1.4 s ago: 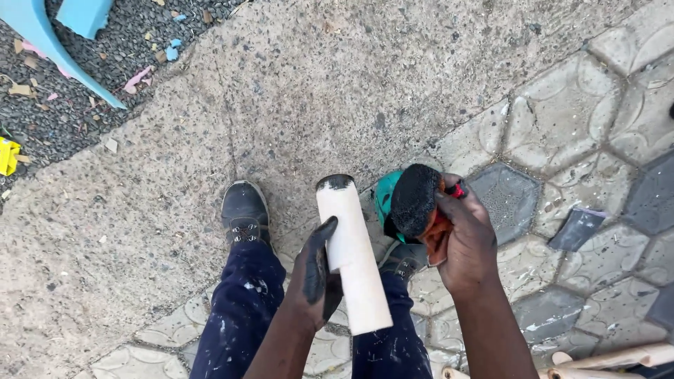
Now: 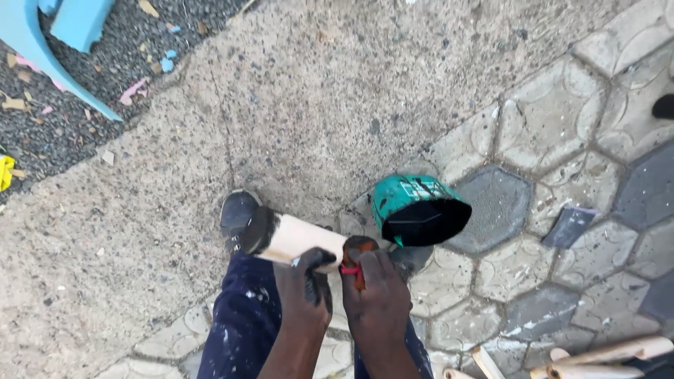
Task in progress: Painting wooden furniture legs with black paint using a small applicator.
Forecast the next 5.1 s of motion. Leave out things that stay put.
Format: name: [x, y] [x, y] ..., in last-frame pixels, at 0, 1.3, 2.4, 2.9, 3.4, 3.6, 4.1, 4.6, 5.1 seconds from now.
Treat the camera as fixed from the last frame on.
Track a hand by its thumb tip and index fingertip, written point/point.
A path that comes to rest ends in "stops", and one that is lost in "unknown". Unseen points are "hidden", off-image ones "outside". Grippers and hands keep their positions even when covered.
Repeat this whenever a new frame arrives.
notched wooden furniture leg: [305, 242] [295, 243] [313, 244] [315, 246] [323, 232] [321, 232] [334, 232] [337, 237] [323, 240]
orange cloth paint applicator pad: [358, 260] [378, 255] [355, 249] [364, 261] [387, 263] [365, 254] [395, 254] [393, 244] [407, 249]
left hand: [314, 259]/[323, 258] [305, 247]/[297, 235] [315, 239]/[304, 232] [311, 239]/[309, 235] [322, 231]/[310, 218] [327, 236]/[318, 220] [343, 257]/[355, 243] [350, 251]/[348, 251] [316, 231]/[310, 228]
right hand: [347, 270]/[352, 257] [373, 268]/[381, 251] [352, 251]/[357, 242] [357, 272]/[358, 253] [401, 253]/[391, 241] [375, 240]/[365, 236] [409, 234]/[393, 233] [387, 256]/[392, 237] [404, 254]/[411, 245]

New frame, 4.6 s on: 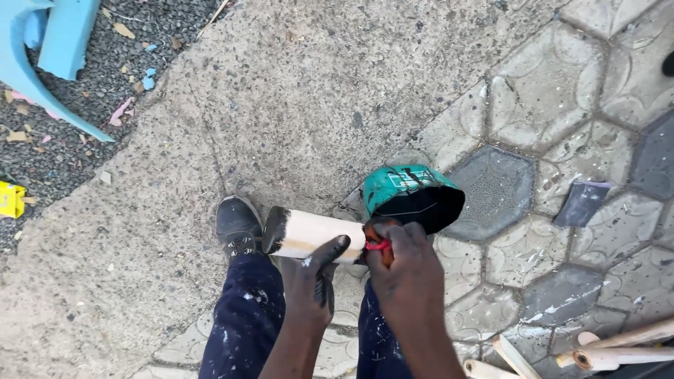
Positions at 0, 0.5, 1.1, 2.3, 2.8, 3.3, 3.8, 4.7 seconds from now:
notched wooden furniture leg: [324, 237] [307, 242] [306, 238] [324, 235] [326, 215] [318, 215] stops
orange cloth paint applicator pad: [379, 240] [397, 243] [381, 260] [408, 225] [409, 204] [403, 223] [384, 234] [405, 228]
left hand: [338, 250]/[337, 250] [297, 235]/[295, 231] [292, 227]/[298, 229] [339, 247]/[323, 235] [321, 241]/[304, 226] [312, 252]/[303, 224] [305, 239]/[299, 219] [312, 241]/[294, 222]
right hand: [373, 253]/[378, 232] [394, 248]/[400, 238] [374, 269]/[379, 249] [411, 225]/[415, 220] [404, 204]/[414, 198] [416, 215]/[413, 213] [400, 224]/[396, 226] [422, 218]/[418, 221]

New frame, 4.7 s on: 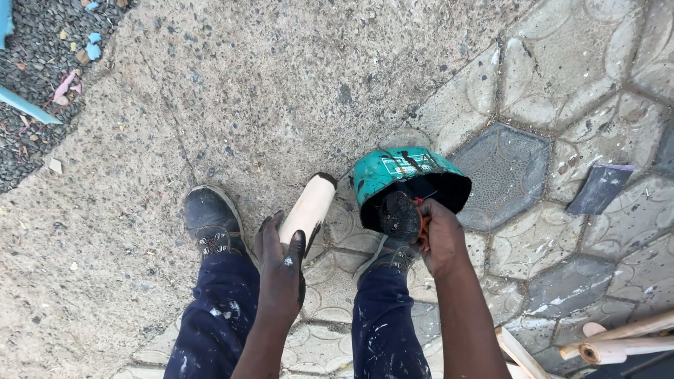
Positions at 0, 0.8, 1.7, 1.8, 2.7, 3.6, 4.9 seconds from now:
notched wooden furniture leg: [307, 212] [300, 207] [268, 200] [267, 198] [257, 203] [247, 205] [254, 200]
orange cloth paint applicator pad: [404, 219] [375, 232] [302, 176] [264, 217] [280, 198] [296, 164] [290, 213]
left hand: [299, 237]/[279, 215] [300, 217]/[264, 215] [250, 239]/[225, 209] [247, 242]/[227, 212] [218, 234]/[221, 210] [219, 244]/[211, 210] [195, 236]/[212, 203]
right hand: [424, 208]/[419, 211] [382, 217]/[377, 225] [304, 171]/[304, 164] [256, 219]/[261, 208] [270, 197]/[282, 197] [293, 161]/[295, 154] [277, 223]/[296, 196]

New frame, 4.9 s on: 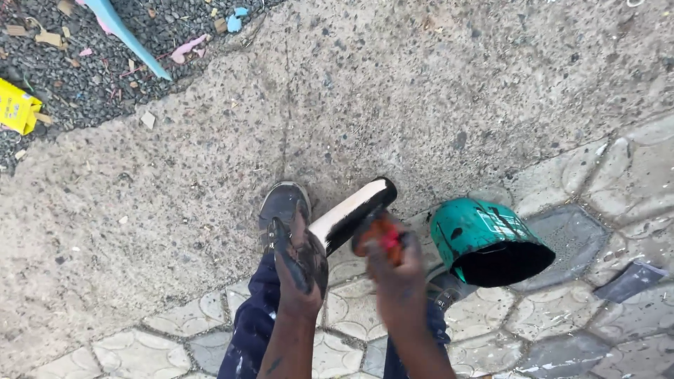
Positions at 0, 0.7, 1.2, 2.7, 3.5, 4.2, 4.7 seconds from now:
notched wooden furniture leg: [351, 215] [360, 216] [358, 221] [379, 233] [372, 229] [372, 224] [369, 223]
orange cloth paint applicator pad: [379, 236] [372, 229] [365, 231] [478, 240] [465, 247] [464, 254] [409, 276]
left hand: [293, 239]/[301, 204] [328, 239]/[322, 206] [327, 260]/[316, 216] [367, 279]/[366, 274] [361, 277]/[351, 260] [342, 258]/[351, 248] [343, 253]/[346, 241]
right hand: [370, 244]/[384, 218] [368, 238]/[370, 227] [365, 241]/[365, 227] [475, 242]/[488, 232] [478, 238]/[471, 238] [482, 255]/[477, 251] [419, 269]/[412, 252]

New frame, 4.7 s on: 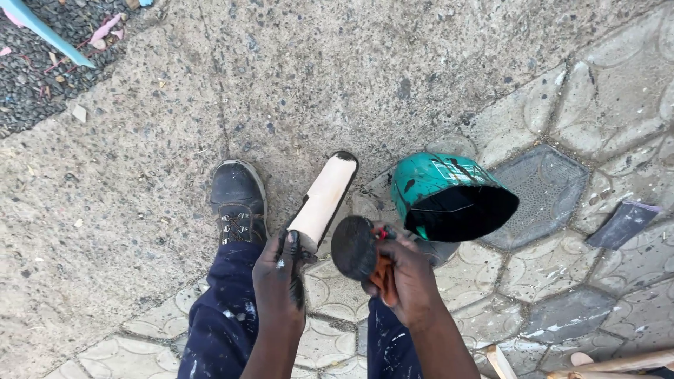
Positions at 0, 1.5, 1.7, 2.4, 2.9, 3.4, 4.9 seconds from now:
orange cloth paint applicator pad: [365, 255] [334, 202] [350, 169] [325, 247] [368, 239] [364, 173] [290, 266]
left hand: [294, 239]/[301, 227] [282, 241]/[284, 224] [282, 235]/[286, 220] [303, 234]/[308, 224] [299, 230]/[300, 216] [293, 247]/[291, 225] [286, 254]/[290, 232]
right hand: [375, 246]/[366, 229] [332, 214]/[330, 206] [353, 170]/[354, 160] [315, 270]/[311, 239] [378, 233]/[379, 218] [363, 172]/[368, 166] [293, 276]/[287, 258]

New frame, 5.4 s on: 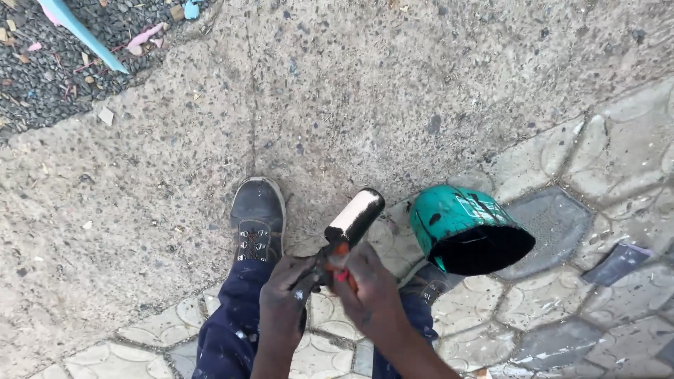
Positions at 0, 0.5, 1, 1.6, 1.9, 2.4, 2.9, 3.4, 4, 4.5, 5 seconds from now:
notched wooden furniture leg: [347, 228] [356, 233] [344, 230] [370, 230] [382, 235] [381, 234] [383, 222] [381, 219] [379, 220] [377, 222] [373, 220]
orange cloth paint applicator pad: [338, 264] [333, 287] [394, 191] [458, 281] [470, 236] [466, 251] [479, 235] [464, 254] [455, 268] [447, 268] [437, 265]
left hand: [320, 279]/[320, 259] [324, 280]/[330, 270] [303, 267]/[303, 250] [357, 263]/[356, 246] [380, 272]/[378, 260] [379, 280]/[370, 247] [377, 277]/[370, 249] [365, 265]/[359, 229] [363, 265]/[362, 243] [358, 258]/[358, 247] [349, 256]/[349, 247]
right hand: [340, 277]/[333, 263] [332, 281]/[323, 272] [395, 200]/[398, 189] [472, 275]/[465, 269] [466, 239]/[480, 228] [489, 244]/[490, 256] [477, 233]/[484, 233] [478, 250]/[473, 250] [472, 268]/[471, 272] [469, 266]/[468, 253] [456, 264]/[450, 258]

